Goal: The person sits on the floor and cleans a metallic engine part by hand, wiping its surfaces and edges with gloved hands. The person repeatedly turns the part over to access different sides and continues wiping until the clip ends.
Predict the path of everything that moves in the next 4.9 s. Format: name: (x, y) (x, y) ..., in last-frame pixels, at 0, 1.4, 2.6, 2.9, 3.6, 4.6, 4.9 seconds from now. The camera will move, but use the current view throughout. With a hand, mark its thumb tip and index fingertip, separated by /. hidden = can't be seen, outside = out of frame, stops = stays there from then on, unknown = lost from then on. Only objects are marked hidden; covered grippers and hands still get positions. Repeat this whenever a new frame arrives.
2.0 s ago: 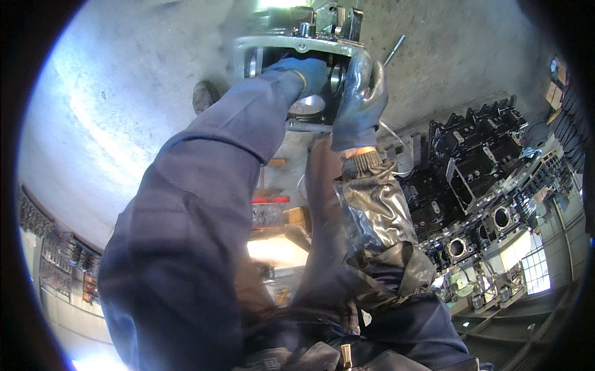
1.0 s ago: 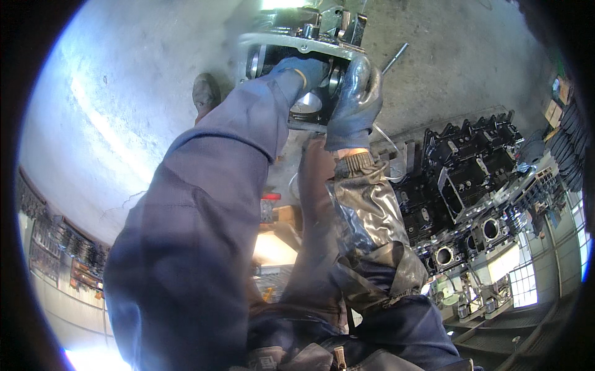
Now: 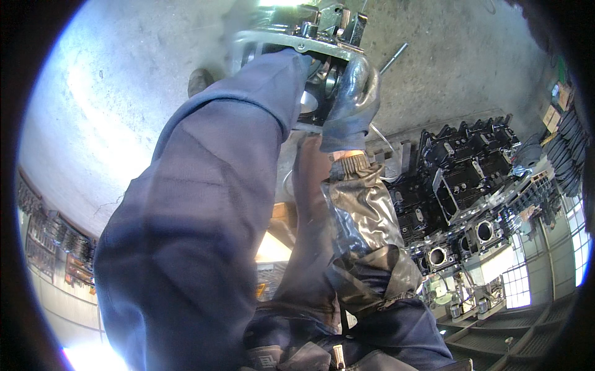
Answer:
left hand: (318, 73)/(316, 68) (313, 80)/(312, 76) (310, 80)/(305, 79) (311, 73)/(304, 72) (325, 67)/(327, 65) (323, 62)/(324, 64) (326, 77)/(327, 71)

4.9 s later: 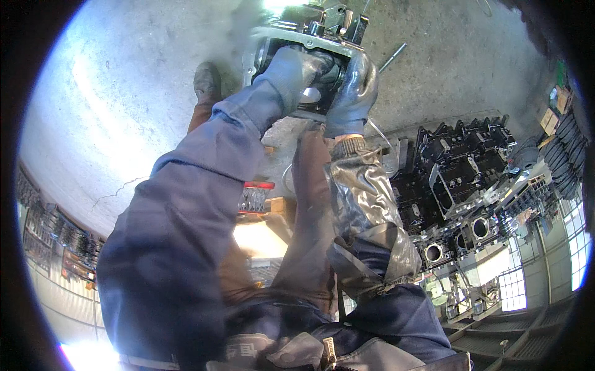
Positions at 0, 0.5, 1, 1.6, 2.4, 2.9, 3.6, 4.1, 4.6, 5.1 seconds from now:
small grey scouring pad: (328, 70) (326, 75) (317, 83) (324, 83) (323, 90) (324, 83) (325, 78) (325, 75) (316, 80) (314, 81)
left hand: (329, 71)/(329, 66) (318, 77)/(326, 69) (323, 78)/(317, 76) (323, 73)/(320, 66) (325, 81)/(319, 80) (333, 72)/(321, 75) (316, 80)/(335, 62) (316, 78)/(311, 62) (319, 84)/(303, 76) (289, 68)/(284, 61)
right hand: (359, 58)/(354, 56) (360, 57)/(354, 53) (359, 58)/(353, 54) (359, 58)/(355, 54) (359, 57)/(356, 54) (358, 59)/(355, 54) (358, 59)/(356, 55) (356, 56)/(355, 53) (354, 57)/(354, 55) (346, 53)/(350, 54)

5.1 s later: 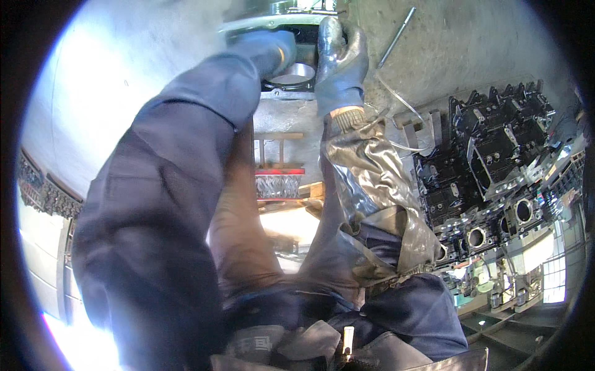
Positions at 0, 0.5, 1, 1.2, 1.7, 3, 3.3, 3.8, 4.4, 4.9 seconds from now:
small grey scouring pad: (311, 61) (308, 62) (305, 63) (306, 65) (280, 62) (275, 111) (307, 137) (299, 135) (255, 86) (285, 44)
left hand: (285, 54)/(281, 47) (300, 59)/(295, 50) (306, 71)/(290, 53) (292, 67)/(290, 52) (280, 64)/(276, 49) (279, 123)/(274, 95) (309, 160)/(300, 127) (289, 148)/(291, 122) (237, 102)/(251, 81) (254, 27)/outside
right hand: (324, 25)/(335, 26) (319, 23)/(334, 24) (323, 21)/(336, 23) (326, 22)/(334, 25) (324, 23)/(335, 24) (343, 54)/(348, 46) (323, 137)/(322, 124) (304, 150)/(305, 135) (241, 105)/(254, 85) (282, 58)/(297, 48)

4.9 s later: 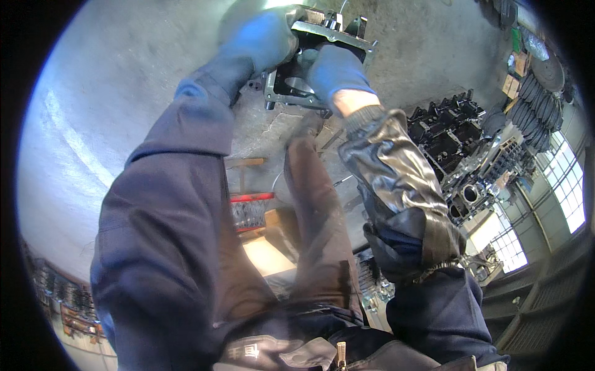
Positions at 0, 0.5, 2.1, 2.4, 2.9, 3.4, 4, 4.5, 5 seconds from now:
black and silver metal engine housing: (314, 58) (311, 56) (309, 46) (311, 51) (304, 63) (328, 47) (310, 41) (307, 43) (299, 38)
small grey scouring pad: (309, 59) hidden hidden (325, 75) (355, 94) (352, 93) (346, 91) (356, 54) (363, 26)
left hand: (290, 37)/(301, 12) (287, 32)/(290, 16) (290, 43)/(300, 9) (300, 32)/(317, 18) (287, 41)/(293, 22) (285, 55)/(260, 53) (292, 48)/(258, 29) (290, 79)/(270, 77) (260, 31)/(264, 7)
right hand: (306, 72)/(315, 65) (293, 54)/(303, 51) (290, 52)/(299, 52) (323, 80)/(325, 79) (354, 116)/(351, 104) (415, 28)/(402, 20) (354, 98)/(344, 89) (415, 28)/(403, 19) (369, 34)/(366, 34)

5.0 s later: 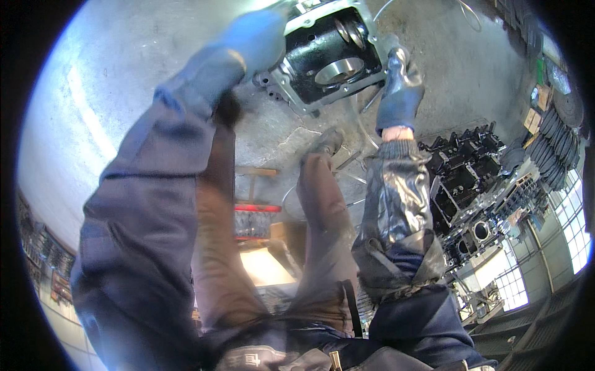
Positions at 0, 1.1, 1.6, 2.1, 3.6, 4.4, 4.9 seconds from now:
small grey scouring pad: (389, 45) (349, 139) (325, 84) (302, 45) hidden hidden hidden
left hand: (280, 40)/(286, 15) (361, 144)/(343, 114) (286, 95)/(299, 83) (245, 29)/(249, 34) (262, 53)/(252, 40) (252, 30)/(259, 37) (250, 30)/(259, 38)
right hand: (394, 54)/(392, 54) (362, 156)/(361, 128) (328, 103)/(334, 77) (288, 50)/(301, 55) (283, 56)/(282, 54) (276, 58)/(274, 54) (276, 60)/(275, 59)

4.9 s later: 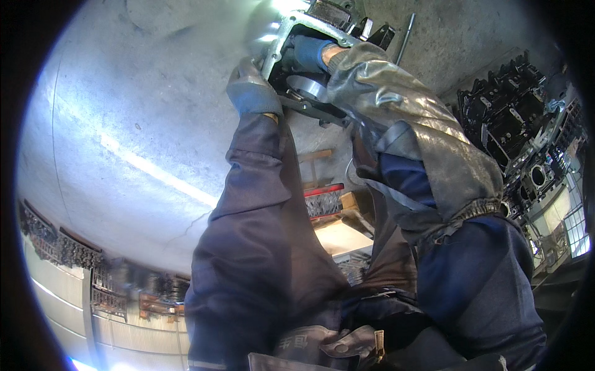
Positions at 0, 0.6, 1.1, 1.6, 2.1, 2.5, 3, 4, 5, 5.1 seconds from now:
black and silver metal engine housing: (321, 58) (319, 60) (322, 48) (325, 51) (347, 56) (339, 61) (346, 79) (328, 62) (315, 90) (312, 91)
small grey scouring pad: hidden hidden hidden (308, 82) (396, 119) (385, 96) (394, 121) (335, 77) (381, 83) (380, 86)
left hand: (247, 58)/(259, 58) (248, 58)/(260, 58) (242, 63)/(257, 59) (235, 61)/(237, 58) (353, 96)/(338, 82) (351, 92)/(333, 81) (356, 78)/(333, 64) (352, 58)/(320, 40) (247, 86)/(246, 73) (239, 81)/(243, 71)
right hand: (287, 63)/(286, 61) (293, 58)/(286, 57) (267, 45)/(273, 39) (315, 97)/(319, 84) (395, 125)/(387, 114) (385, 111)/(384, 97) (394, 131)/(402, 119) (345, 83)/(338, 83) (378, 85)/(373, 79) (374, 90)/(370, 83)

